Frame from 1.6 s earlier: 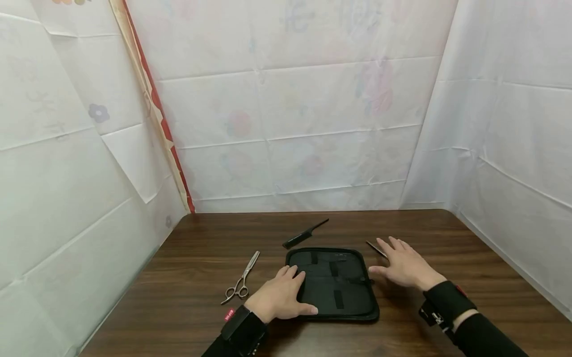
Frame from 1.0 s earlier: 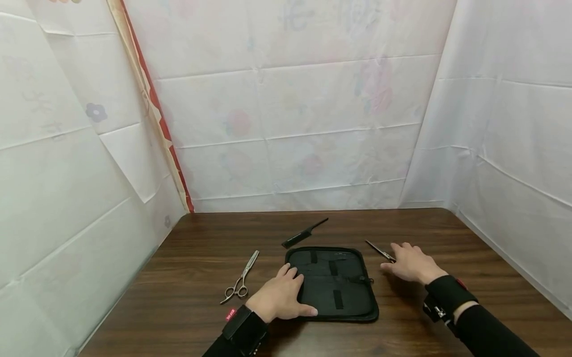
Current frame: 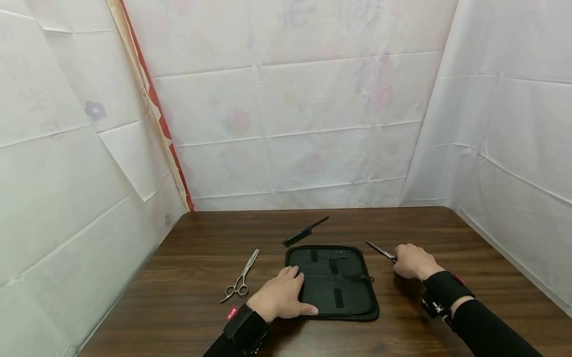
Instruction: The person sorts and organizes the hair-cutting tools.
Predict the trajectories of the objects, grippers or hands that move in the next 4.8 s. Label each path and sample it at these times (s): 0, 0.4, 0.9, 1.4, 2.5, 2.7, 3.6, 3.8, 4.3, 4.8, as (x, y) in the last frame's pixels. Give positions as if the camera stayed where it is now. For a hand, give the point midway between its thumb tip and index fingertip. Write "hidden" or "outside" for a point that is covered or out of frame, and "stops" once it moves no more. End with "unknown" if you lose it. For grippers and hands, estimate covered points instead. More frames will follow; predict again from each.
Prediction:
silver straight-blade scissors: (393, 258) (391, 258) (389, 261) (384, 258) (372, 254) (368, 254) (360, 254) (357, 253) (349, 252) (344, 252)
right hand: (392, 264) (392, 265) (390, 268) (383, 261) (371, 264) (368, 265) (357, 262) (354, 261) (347, 262) (341, 262)

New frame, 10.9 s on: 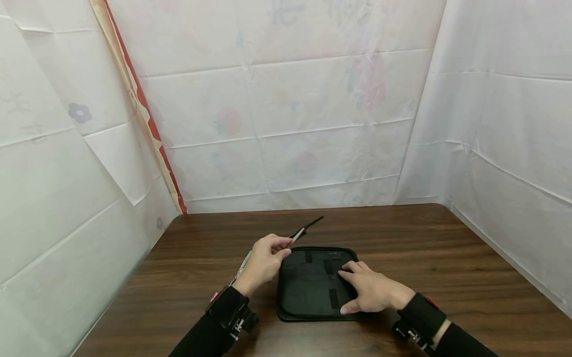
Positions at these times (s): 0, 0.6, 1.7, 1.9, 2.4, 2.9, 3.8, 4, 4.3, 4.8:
left hand: (284, 247) (283, 254) (280, 259) (279, 260) (279, 263) (277, 264) (280, 262) (280, 261) (280, 261) (285, 263)

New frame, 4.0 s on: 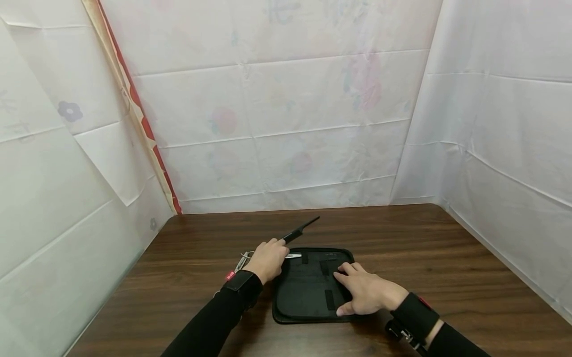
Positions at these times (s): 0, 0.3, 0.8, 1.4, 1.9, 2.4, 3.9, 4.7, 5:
silver straight-blade scissors: (282, 257) (282, 256) (286, 258) (289, 257) (291, 258) stops
left hand: (276, 263) (277, 263) (281, 264) (284, 264) (287, 263) (289, 264) (281, 263) stops

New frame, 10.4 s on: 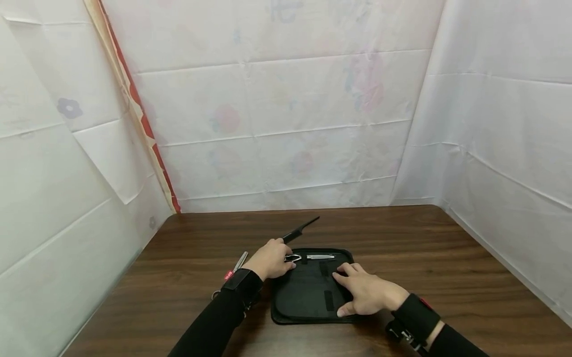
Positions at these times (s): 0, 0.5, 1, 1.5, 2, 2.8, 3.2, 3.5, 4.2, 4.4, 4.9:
left hand: (286, 263) (283, 262) (282, 262) (284, 262) (286, 263) (289, 263) (290, 263) (292, 263) (288, 263) (283, 265) (264, 269)

